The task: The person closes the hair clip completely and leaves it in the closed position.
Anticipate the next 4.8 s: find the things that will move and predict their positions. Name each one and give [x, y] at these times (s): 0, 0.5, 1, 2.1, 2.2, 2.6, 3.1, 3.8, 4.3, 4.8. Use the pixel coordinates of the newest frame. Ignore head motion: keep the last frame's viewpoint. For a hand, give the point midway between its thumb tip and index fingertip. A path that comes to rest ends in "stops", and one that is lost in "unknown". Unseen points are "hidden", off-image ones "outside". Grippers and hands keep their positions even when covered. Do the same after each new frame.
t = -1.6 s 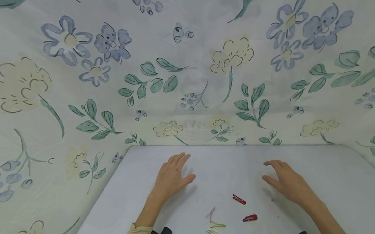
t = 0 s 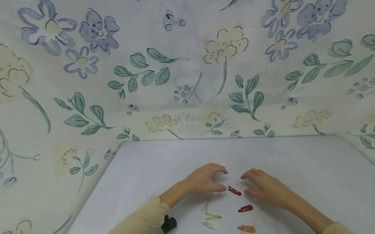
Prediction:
red snap hair clip: [234, 190] [234, 190] [234, 190] [235, 190] [235, 190] [234, 188] [229, 177] [217, 167] [214, 167] [215, 161]
left hand: [216, 179] [221, 184] [221, 189] [220, 189] [220, 189] [220, 186] [215, 175] [205, 167] [202, 165] [202, 162]
right hand: [233, 186] [229, 192] [227, 192] [227, 191] [228, 191] [228, 190] [222, 178] [211, 168] [207, 167] [208, 161]

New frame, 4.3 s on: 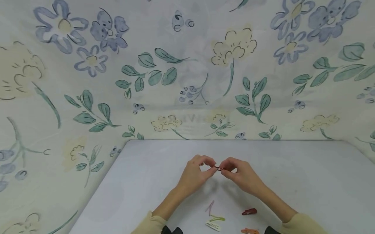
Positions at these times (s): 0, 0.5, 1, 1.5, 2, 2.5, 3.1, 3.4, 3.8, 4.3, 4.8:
red snap hair clip: [219, 168] [219, 163] [221, 162] [220, 163] [221, 162] [221, 162] [220, 162] [220, 162] [219, 159] [218, 154] [215, 153]
left hand: [206, 166] [206, 163] [207, 162] [206, 163] [207, 163] [207, 162] [206, 162] [205, 162] [206, 160] [204, 153] [201, 153]
right hand: [211, 169] [212, 163] [214, 163] [214, 164] [215, 164] [214, 163] [213, 163] [212, 163] [214, 161] [211, 155] [207, 154]

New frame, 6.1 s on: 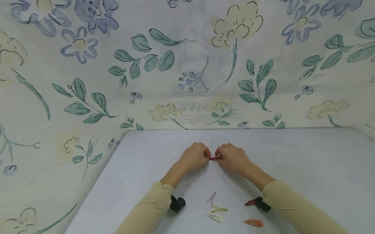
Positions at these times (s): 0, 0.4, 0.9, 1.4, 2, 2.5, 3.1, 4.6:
left hand: [198, 158] [199, 157] [199, 156] [201, 157] [215, 162] [231, 179] [238, 198] [238, 196]
right hand: [208, 158] [208, 158] [210, 159] [215, 156] [234, 156] [248, 178] [246, 196] [244, 199]

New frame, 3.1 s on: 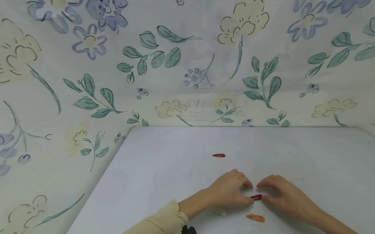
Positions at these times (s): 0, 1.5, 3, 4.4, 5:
red snap hair clip: [255, 198] [256, 193] [235, 159] [228, 144] [228, 147]
left hand: [241, 193] [241, 192] [222, 160] [215, 144] [215, 148]
right hand: [249, 192] [247, 195] [229, 161] [222, 144] [222, 148]

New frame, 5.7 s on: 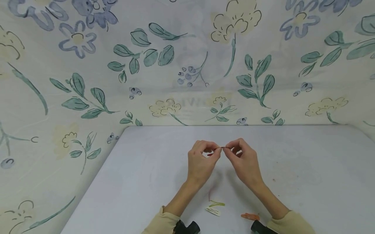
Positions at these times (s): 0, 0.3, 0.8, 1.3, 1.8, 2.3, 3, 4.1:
red snap hair clip: [223, 147] [223, 147] [222, 145] [221, 145] [220, 146] [219, 141] [217, 143] [215, 155]
left hand: [209, 148] [209, 148] [209, 146] [209, 145] [208, 147] [205, 143] [202, 144] [200, 155]
right hand: [216, 147] [215, 147] [216, 145] [215, 147] [214, 148] [212, 142] [210, 145] [209, 155]

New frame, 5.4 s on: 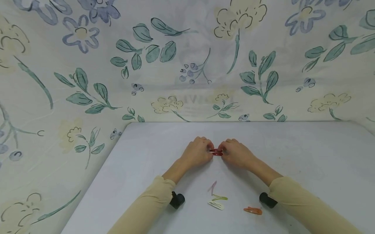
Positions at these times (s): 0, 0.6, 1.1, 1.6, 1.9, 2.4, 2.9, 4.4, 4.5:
orange snap hair clip: [253, 211] [253, 211] [253, 211] [253, 211] [253, 211] [253, 211] [253, 211] [254, 204] [253, 202]
left hand: [202, 151] [210, 149] [223, 165] [233, 187] [238, 199] [237, 207] [237, 208] [240, 202] [240, 201]
right hand: [211, 153] [220, 149] [239, 161] [245, 184] [248, 195] [244, 209] [243, 212] [241, 205] [241, 203]

